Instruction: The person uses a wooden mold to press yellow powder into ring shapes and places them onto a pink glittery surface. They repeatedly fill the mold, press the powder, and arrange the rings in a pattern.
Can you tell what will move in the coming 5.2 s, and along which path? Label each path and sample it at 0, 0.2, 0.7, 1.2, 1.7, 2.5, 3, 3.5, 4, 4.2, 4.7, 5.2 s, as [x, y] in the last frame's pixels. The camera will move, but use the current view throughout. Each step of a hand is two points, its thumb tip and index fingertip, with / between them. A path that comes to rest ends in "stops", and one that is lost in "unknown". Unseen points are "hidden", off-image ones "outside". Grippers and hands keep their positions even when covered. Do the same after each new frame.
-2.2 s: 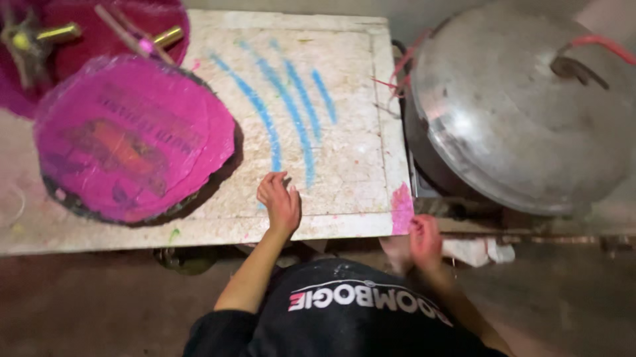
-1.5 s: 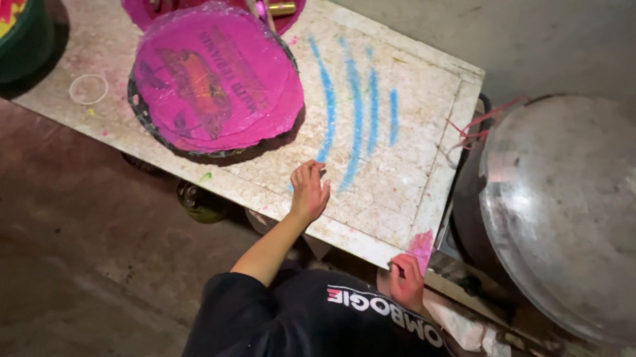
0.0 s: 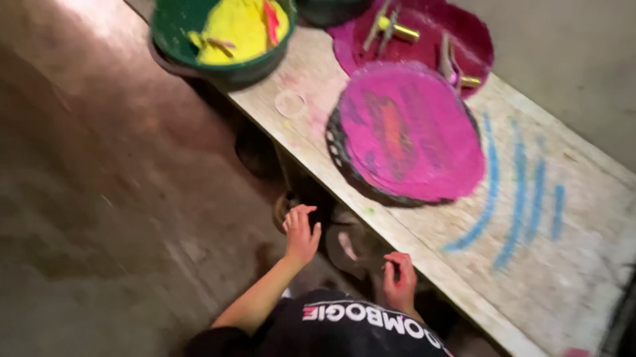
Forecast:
round pink woven sheet: [412, 134] [412, 134] [412, 134] [429, 120] [427, 126] [489, 59] [477, 91] [449, 106] [429, 116] [423, 117] [419, 123] [401, 97]
white plastic ring: [290, 103] [290, 103] [290, 103] [290, 103] [302, 76] [352, 45] [322, 42] [343, 57] [373, 53] [370, 58] [380, 72] [347, 48]
left hand: [319, 219]/[313, 202] [285, 185]/[283, 170] [294, 154]/[291, 138] [298, 117]/[298, 106] [294, 93]/[294, 86] [343, 61]/[344, 56] [323, 55]/[323, 50] [339, 56]/[344, 57] [377, 61]/[380, 49] [386, 79]/[383, 48] [389, 94]/[389, 63] [363, 64]/[358, 33]
right hand: [389, 259]/[387, 255] [380, 217]/[382, 212] [471, 172]/[480, 173] [463, 156]/[471, 159] [479, 170]/[501, 175] [576, 92]/[584, 74] [622, 92]/[629, 84] unknown

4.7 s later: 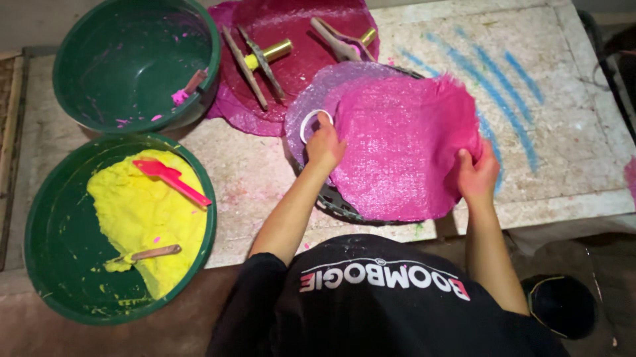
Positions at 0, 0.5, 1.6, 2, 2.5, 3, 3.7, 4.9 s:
round pink woven sheet: [402, 149] [362, 137] [367, 144] stops
round black basket tray: [376, 149] [376, 149] [374, 145] [361, 150] [364, 146] stops
white plastic ring: [316, 126] [270, 135] [319, 143] [327, 170] [327, 170] [328, 174] hidden [254, 156]
wooden press with brass tube and yellow plunger: [256, 60] [256, 60] [256, 60] [256, 60] [243, 67] [357, 55] [329, 163] [311, 158]
left hand: [344, 140]/[319, 116] [300, 138]/[271, 119] [330, 160]/[325, 141] [303, 174]/[284, 160] [307, 184]/[292, 169] [318, 164]/[308, 154] [251, 134]/[278, 125] [245, 136]/[262, 142]
right hand: [463, 151]/[470, 147] [418, 140]/[434, 127] [436, 169]/[455, 149] [383, 115]/[385, 103] [250, 84]/[254, 79] [411, 73]/[383, 86] [374, 160]/[381, 191] [341, 163]/[358, 175]

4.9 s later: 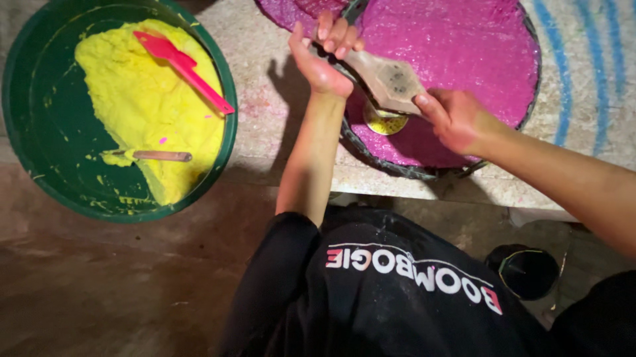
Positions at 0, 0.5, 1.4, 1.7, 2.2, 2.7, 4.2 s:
wooden press with brass tube and yellow plunger: [390, 84] [430, 55] [559, 116] [388, 287] outside outside [87, 218]
wooden-handled knife: [149, 155] [149, 155] [149, 155] [149, 155] [149, 155] [149, 155] [183, 139]
left hand: [299, 24]/[322, 40] [344, 38]/[361, 23] [439, 126]/[458, 45] [383, 256]/[398, 221] [248, 287]/[254, 255] [78, 214]/[87, 198] [143, 189]/[93, 166]
right hand: [420, 98]/[428, 115] [465, 77]/[470, 90] [514, 184]/[522, 175] [445, 265]/[438, 207] [340, 322]/[339, 282] [66, 137]/outside [206, 121]/[204, 114]

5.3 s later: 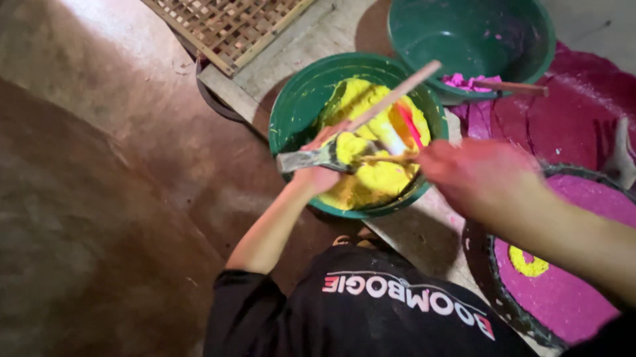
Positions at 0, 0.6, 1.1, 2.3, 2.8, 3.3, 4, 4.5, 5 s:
white plastic ring: [562, 216] [562, 216] [562, 216] [562, 216] [562, 216] [562, 216] [532, 221] [539, 220] [539, 220]
wooden press with brass tube and yellow plunger: [345, 146] [318, 124] [328, 118] [492, 224] [527, 247] outside outside [517, 268] [574, 226]
wooden-handled knife: [393, 159] [400, 132] [398, 145] [337, 140] stops
left hand: [358, 165]/[353, 130] [340, 137]/[328, 105] [338, 127]/[329, 102] [472, 247]/[482, 229] [505, 270]/[515, 257] [499, 205]/[501, 186] [497, 233]/[505, 232] [548, 150]/[599, 172] [548, 135]/[553, 143]
right hand: [432, 174]/[413, 155] [441, 164]/[427, 141] [406, 166]/[398, 148] [567, 270]/[615, 223] [552, 306]/[571, 251] outside/[633, 342] [581, 348]/[605, 330] [572, 312]/[509, 301] [599, 259]/[555, 289]

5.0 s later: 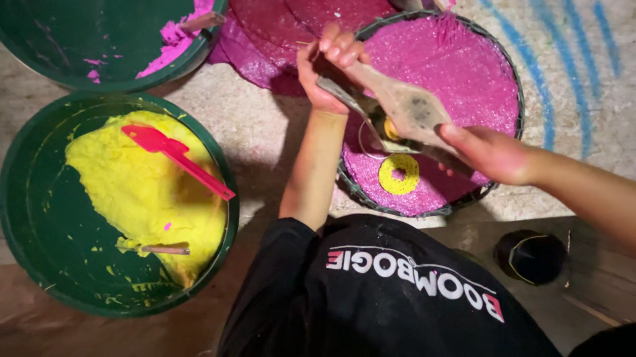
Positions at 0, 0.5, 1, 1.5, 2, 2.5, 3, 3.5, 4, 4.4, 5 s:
white plastic ring: [378, 139] [378, 139] [378, 139] [378, 139] [379, 124] [376, 81] [375, 92] [375, 92] [375, 92] [375, 92] [404, 55]
wooden press with brass tube and yellow plunger: [407, 114] [412, 110] [400, 122] [445, 77] [522, 88] [501, 92] [409, 73] [398, 70] [381, 67] [447, 44] [556, 96]
left hand: [312, 46]/[323, 52] [328, 48]/[338, 54] [317, 51]/[329, 62] [366, 88]/[370, 61] [372, 151]/[374, 87] [379, 98]/[369, 40] outside/[330, 19] [304, 12]/[324, 32] outside/[307, 21] [358, 18]/[376, 5] [391, 87]/[408, 15]
right hand: [446, 127]/[440, 164] [448, 132]/[451, 155] [432, 139]/[435, 168] [477, 108]/[458, 119] [555, 148]/[498, 122] [534, 143]/[483, 134] [443, 82]/[446, 120] [428, 80]/[438, 106] [409, 78]/[416, 97] [488, 63]/[487, 80] [581, 135]/[523, 129]

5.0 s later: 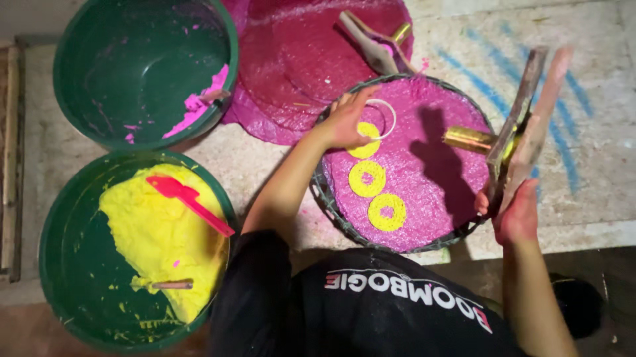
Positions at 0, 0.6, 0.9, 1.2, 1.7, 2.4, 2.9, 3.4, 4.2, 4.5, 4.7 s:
white plastic ring: [376, 119] [386, 107] stops
wooden press with brass tube and yellow plunger: [512, 147] [420, 179] [373, 320] outside outside outside outside [137, 342] [168, 290] [122, 308] [140, 286]
wooden-handled knife: [164, 285] [164, 285] [164, 285] [164, 285] [164, 285] [187, 299] [203, 309] [214, 277] [159, 345] [172, 313] [131, 321]
left hand: [369, 144]/[377, 89] [407, 213]/[437, 157] [364, 334]/[391, 298] outside outside/[210, 355] outside outside [157, 326]/[101, 335] [191, 290]/[149, 270] [156, 292]/[111, 285] [153, 283]/[103, 285]
right hand: [539, 179]/[491, 176] [459, 239]/[471, 210] [431, 349]/[418, 281] outside [189, 272]/[163, 303] [153, 290]/[147, 284] [229, 276]/[210, 287] [261, 251]/[248, 250] [211, 306]/[195, 300] [239, 288]/[221, 273] [205, 299]/[176, 286]

